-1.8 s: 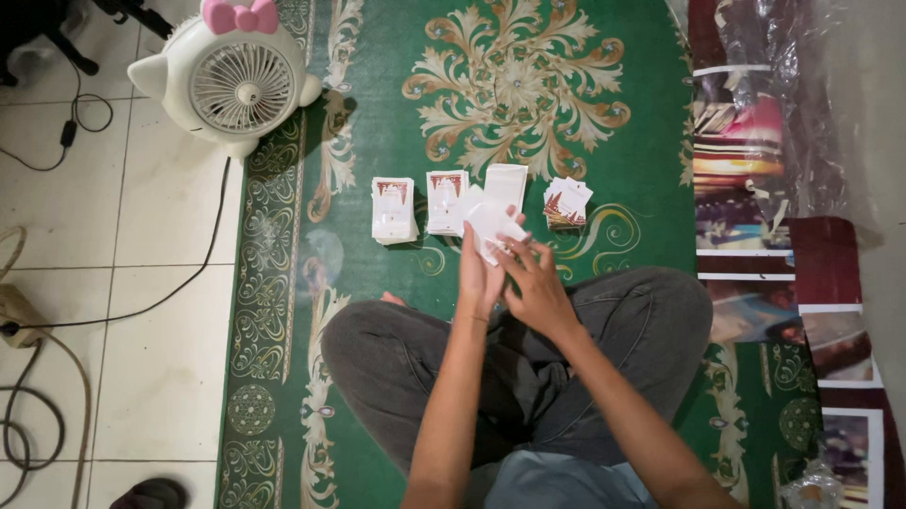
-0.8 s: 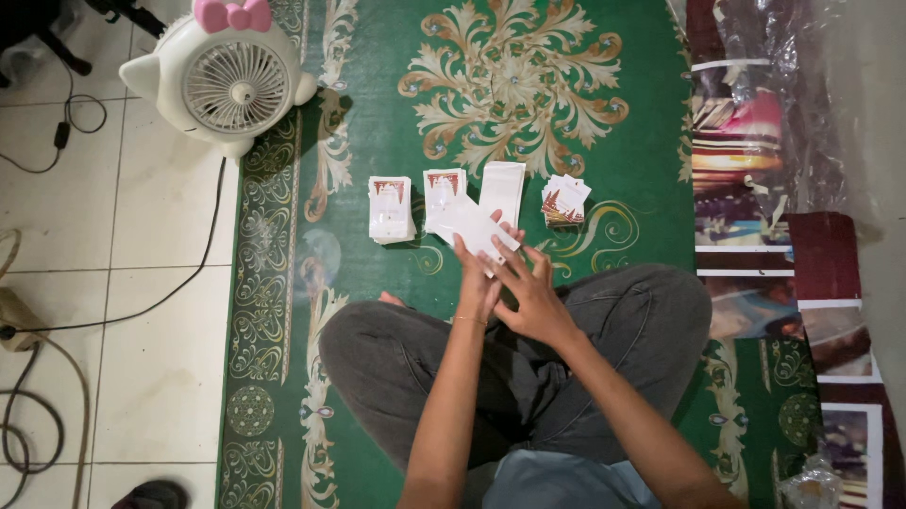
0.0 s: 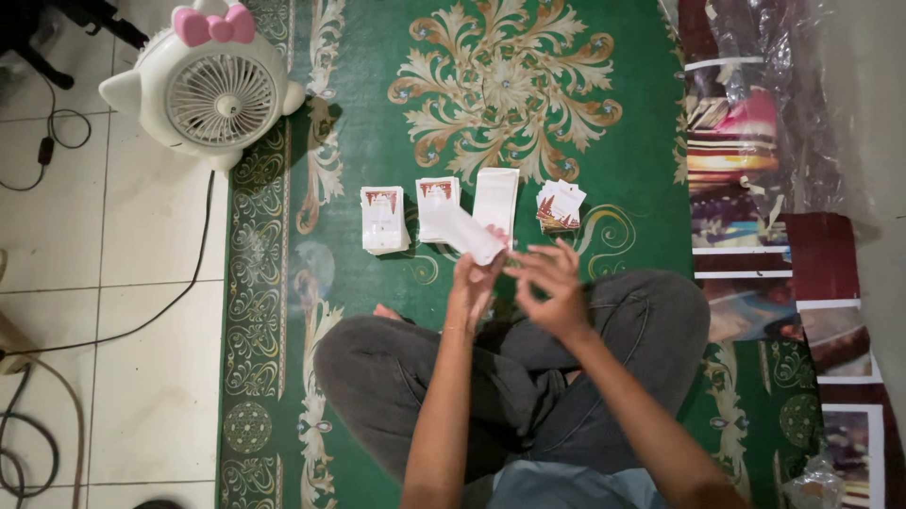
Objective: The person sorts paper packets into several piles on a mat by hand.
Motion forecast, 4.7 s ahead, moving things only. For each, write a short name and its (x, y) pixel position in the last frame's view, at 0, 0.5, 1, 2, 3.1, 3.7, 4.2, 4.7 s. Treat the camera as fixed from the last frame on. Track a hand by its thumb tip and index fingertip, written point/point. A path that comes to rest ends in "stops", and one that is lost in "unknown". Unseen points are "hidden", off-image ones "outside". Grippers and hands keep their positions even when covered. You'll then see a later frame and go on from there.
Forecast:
translucent white sleeve: (464, 233) (453, 249) (467, 248) (477, 250) (441, 233) (451, 235) (459, 236) (465, 241)
white card with red print: (559, 204) (556, 204) (552, 204) (513, 243) (498, 276) (505, 272) stops
left hand: (477, 247)/(484, 240) (453, 263)/(469, 246) (462, 267)/(491, 244) (499, 283)/(494, 253) (436, 255)/(471, 229) (451, 268)/(489, 233) (455, 268)/(493, 233) (463, 276)/(498, 236)
right hand: (519, 281)/(503, 261) (568, 200)/(592, 176) (573, 215)/(574, 208) (510, 266)/(513, 242) (508, 301)/(488, 285) (509, 296)/(491, 276) (511, 296)/(491, 279) (501, 297)/(486, 279)

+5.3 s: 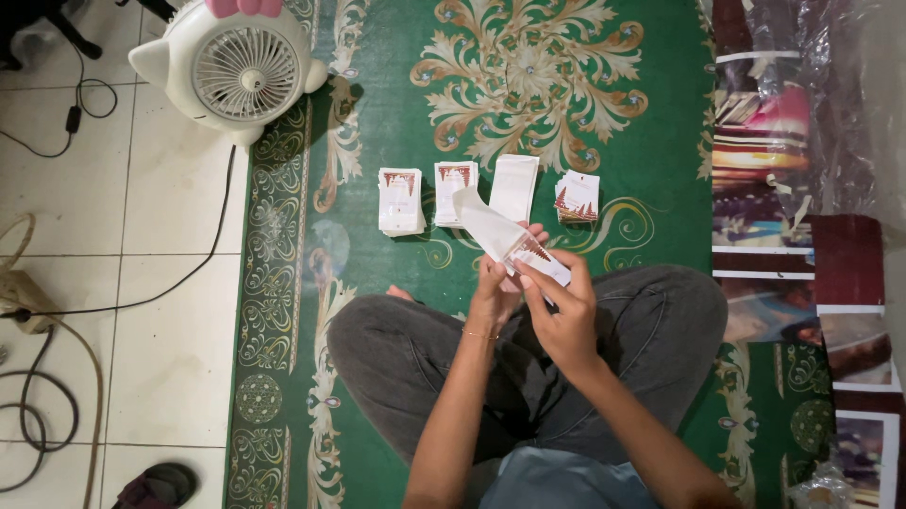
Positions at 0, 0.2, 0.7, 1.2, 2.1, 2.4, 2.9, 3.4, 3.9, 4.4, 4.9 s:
translucent white sleeve: (490, 229) (493, 231) (470, 231) (502, 231) (513, 239) (515, 241) (515, 244) (516, 246) (523, 255) (537, 263) (513, 259)
white card with red print: (538, 263) (539, 262) (517, 264) (527, 257) (540, 249) (537, 249) (533, 252) (533, 252) (534, 258) (537, 263) (512, 260)
left hand: (500, 266)/(523, 223) (504, 270)/(525, 226) (488, 280)/(514, 218) (517, 294)/(542, 230) (515, 246)/(500, 244) (517, 249)/(502, 245) (509, 251)/(496, 235) (509, 255)/(497, 235) (519, 265)/(505, 240) (509, 257)/(504, 245) (506, 272)/(495, 263)
right hand: (525, 277)/(517, 263) (529, 275)/(522, 263) (536, 273)/(544, 256) (537, 259)/(543, 262) (564, 257)/(553, 247) (562, 259)/(550, 247) (557, 268)/(549, 254) (554, 266)/(551, 253) (547, 266)/(551, 254) (548, 272)/(556, 260) (544, 278)/(548, 262)

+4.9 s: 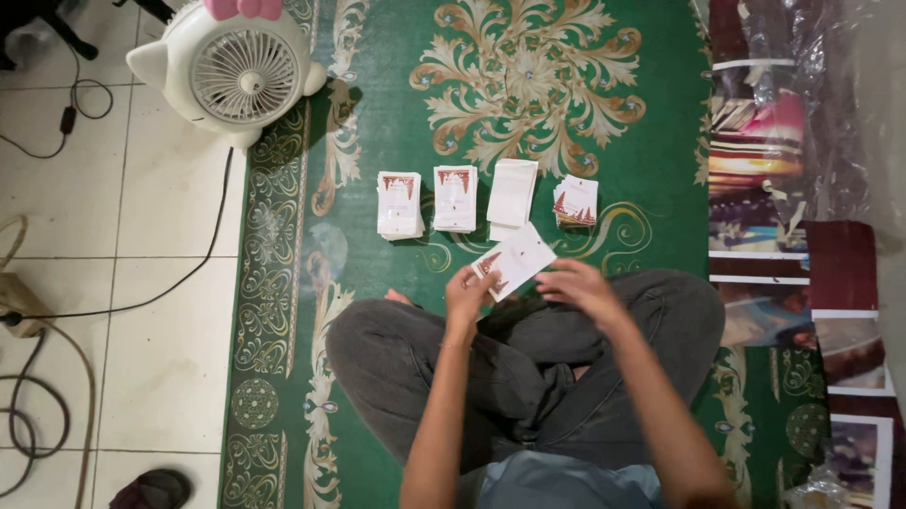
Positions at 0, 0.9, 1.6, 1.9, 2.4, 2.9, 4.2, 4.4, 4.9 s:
translucent white sleeve: (512, 262) (456, 196) stops
white card with red print: (511, 263) (457, 199) stops
translucent white sleeve: (511, 192) (511, 192) (512, 193) (513, 198) (514, 260) (514, 259) (522, 245) stops
left hand: (505, 274)/(494, 266) (437, 216)/(437, 216) (460, 223)/(464, 221) (482, 232)/(488, 228) (509, 248)/(502, 245) (506, 260)/(498, 240) (519, 267)/(516, 268) (507, 259)/(505, 263) (524, 264)/(518, 265)
right hand: (543, 281)/(547, 265) (472, 199)/(475, 190) (512, 227)/(513, 226) (514, 230)/(522, 230) (517, 292)/(517, 282) (537, 263)/(537, 253) (518, 262)/(526, 260) (523, 262)/(532, 259) (533, 257)/(526, 255)

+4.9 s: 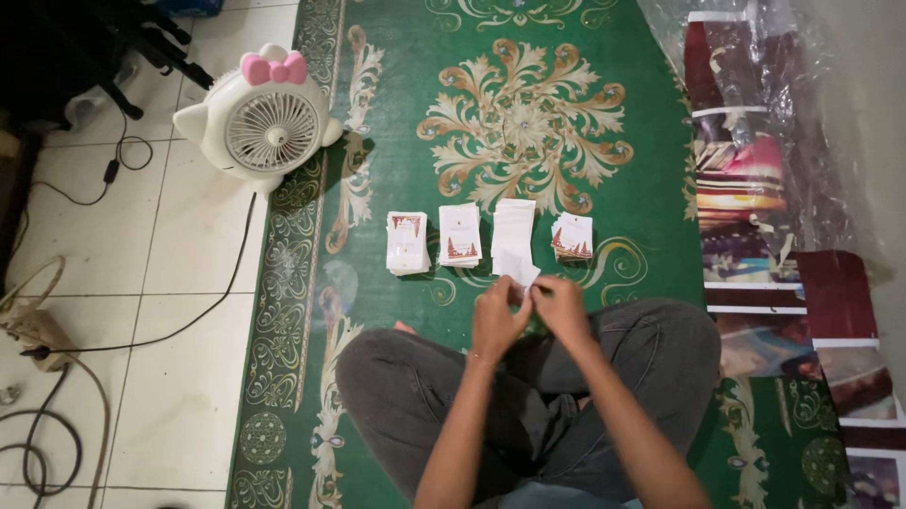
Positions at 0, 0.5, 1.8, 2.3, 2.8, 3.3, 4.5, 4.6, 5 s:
translucent white sleeve: (520, 274) (521, 292) (526, 300) (526, 298) (527, 298) (504, 293) (490, 318) (492, 316) (492, 309)
left hand: (525, 295)/(519, 296) (519, 323)/(516, 271) (538, 329)/(532, 280) (533, 323)/(533, 275) (539, 321)/(533, 275) (525, 291)/(516, 266) (479, 281)/(528, 295) (479, 278)/(529, 292) (478, 270)/(530, 287)
right hand: (533, 289)/(527, 287) (544, 298)/(535, 287) (544, 309)/(530, 298) (538, 307)/(528, 289) (539, 306)/(529, 296) (562, 251)/(556, 255) (587, 230)/(600, 223) (588, 227)/(599, 223) (593, 232)/(605, 228)

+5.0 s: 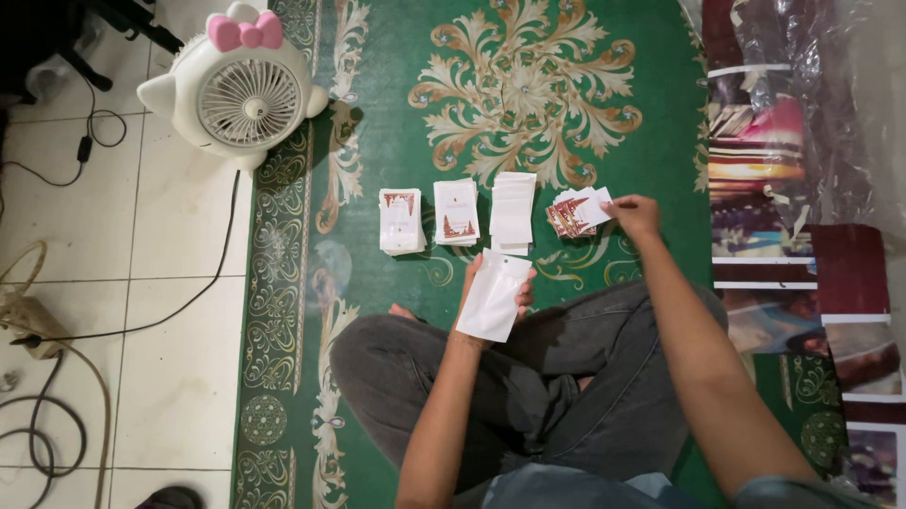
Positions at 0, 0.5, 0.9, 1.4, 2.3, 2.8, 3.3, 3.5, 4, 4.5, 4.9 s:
translucent white sleeve: (494, 296) (493, 293) (495, 298) (494, 297) (494, 293) (492, 294) (502, 263) (508, 214) (483, 232) (487, 238) (480, 227)
white card with red print: (585, 211) (589, 198) (553, 260) (556, 268) (556, 270) (546, 264) (571, 246) (574, 236) (533, 263) (525, 264) (521, 266)
left hand: (479, 256)/(534, 273) (482, 249)/(538, 279) (497, 253)/(549, 295) (500, 255)/(552, 305) (506, 254)/(553, 302) (508, 251)/(555, 300) (494, 236)/(550, 274) (492, 274)/(519, 233) (487, 222)/(505, 201) (449, 228)/(490, 200) (450, 228)/(510, 207)
right hand: (600, 208)/(613, 202) (607, 202)/(615, 192) (579, 252)/(574, 231) (581, 260)/(570, 241) (587, 259)/(570, 243) (572, 260)/(562, 240) (554, 261)/(558, 244) (557, 239)/(567, 227) (523, 276)/(574, 223) (523, 290)/(518, 264) (518, 292)/(510, 266)

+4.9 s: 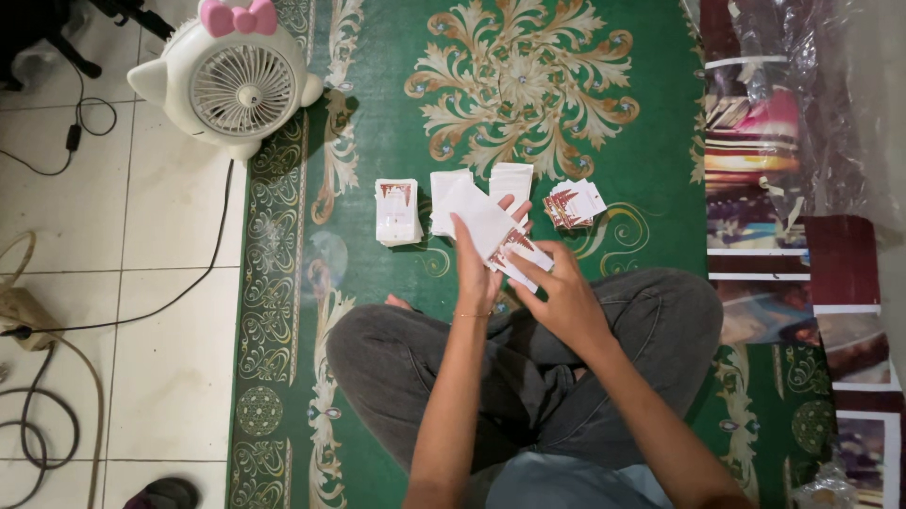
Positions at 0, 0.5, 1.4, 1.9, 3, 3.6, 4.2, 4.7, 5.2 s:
translucent white sleeve: (478, 219) (476, 224) (473, 229) (477, 227) (493, 238) (542, 271) (500, 265) (455, 203) (451, 204)
white card with red print: (520, 259) (517, 256) (513, 259) (523, 255) (512, 247) (545, 272) (500, 262) (454, 201) (451, 201)
left hand: (448, 220)/(509, 200) (460, 212)/(506, 197) (432, 238)/(500, 205) (439, 235)/(509, 207) (468, 247)/(541, 228) (515, 272)/(505, 261) (485, 264)/(465, 242) (373, 315)/(377, 306) (379, 318)/(380, 315)
right hand: (516, 285)/(509, 259) (515, 277)/(505, 252) (512, 280)/(503, 267) (519, 272)/(509, 257) (531, 261)/(534, 255) (548, 281)/(563, 263) (519, 277)/(519, 267) (469, 208)/(475, 204) (500, 220)/(504, 200)

